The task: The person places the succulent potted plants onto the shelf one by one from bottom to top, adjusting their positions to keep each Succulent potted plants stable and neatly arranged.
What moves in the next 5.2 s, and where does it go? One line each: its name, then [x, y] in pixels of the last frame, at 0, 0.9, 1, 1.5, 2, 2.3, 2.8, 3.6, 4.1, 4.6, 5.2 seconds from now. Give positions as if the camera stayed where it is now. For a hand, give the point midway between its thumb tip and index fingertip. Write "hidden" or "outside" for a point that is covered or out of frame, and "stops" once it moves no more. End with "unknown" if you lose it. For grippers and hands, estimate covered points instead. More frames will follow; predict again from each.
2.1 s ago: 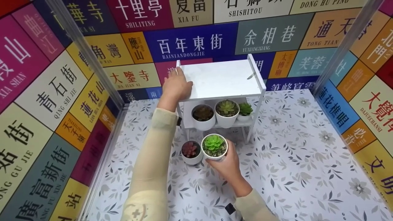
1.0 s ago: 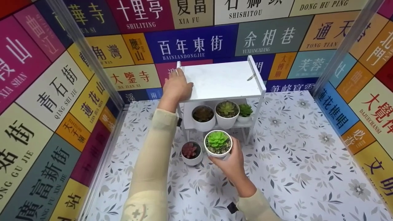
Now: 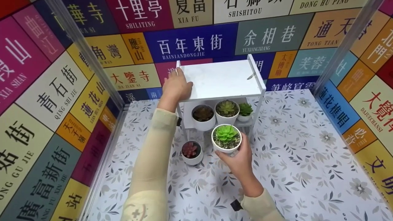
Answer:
bright green succulent in white pot: [227, 139] [231, 135] [232, 135] [236, 131] [238, 129] [240, 127] [243, 123] [251, 114] [252, 110] [253, 108] [255, 103]
right hand: [229, 139] [233, 134] [234, 134] [238, 131] [240, 128] [242, 126] [244, 123] [252, 114] [254, 109] [255, 106] [257, 102]

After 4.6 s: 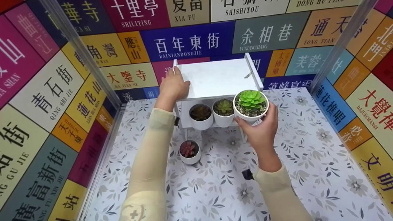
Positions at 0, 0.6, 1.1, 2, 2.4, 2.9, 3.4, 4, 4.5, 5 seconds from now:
bright green succulent in white pot: [251, 106] [253, 102] [253, 95] [255, 86] [254, 84] [253, 80] [251, 77] [248, 74] stops
right hand: [252, 105] [254, 101] [254, 94] [256, 85] [255, 82] [257, 80] [259, 79] [257, 82] [253, 90] [248, 98]

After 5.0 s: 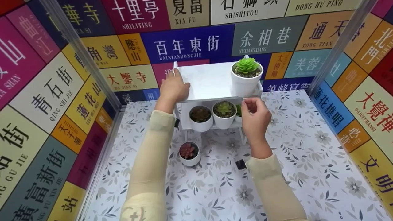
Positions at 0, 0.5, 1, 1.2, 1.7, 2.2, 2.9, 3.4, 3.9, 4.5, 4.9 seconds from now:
right hand: [247, 99] [242, 106] [238, 113] [236, 116] [227, 123] [215, 132] [207, 139] [200, 142] [197, 144] [196, 147] [196, 148]

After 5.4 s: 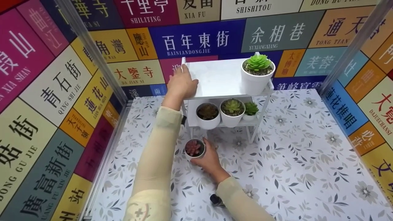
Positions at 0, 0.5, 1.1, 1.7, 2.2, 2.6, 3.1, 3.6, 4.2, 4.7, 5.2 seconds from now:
red succulent in white pot: [195, 150] [195, 150] [196, 151] [199, 149] [202, 146] [204, 144] [205, 142] [208, 140] [214, 136] [218, 131] [222, 126]
right hand: [201, 146] [200, 146] [201, 148] [203, 146] [206, 144] [208, 142] [209, 140] [212, 138] [217, 133] [221, 128] [225, 123]

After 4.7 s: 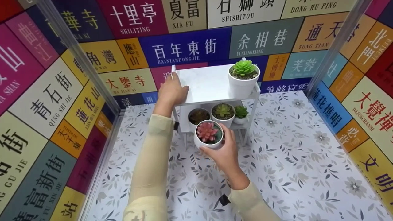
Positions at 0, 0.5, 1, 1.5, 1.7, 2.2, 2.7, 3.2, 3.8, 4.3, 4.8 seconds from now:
red succulent in white pot: [209, 135] [212, 129] [212, 126] [214, 121] [217, 119] [225, 111] [224, 106] [221, 100] [220, 95] stops
right hand: [213, 132] [216, 127] [217, 123] [219, 119] [222, 116] [230, 109] [229, 103] [226, 97] stops

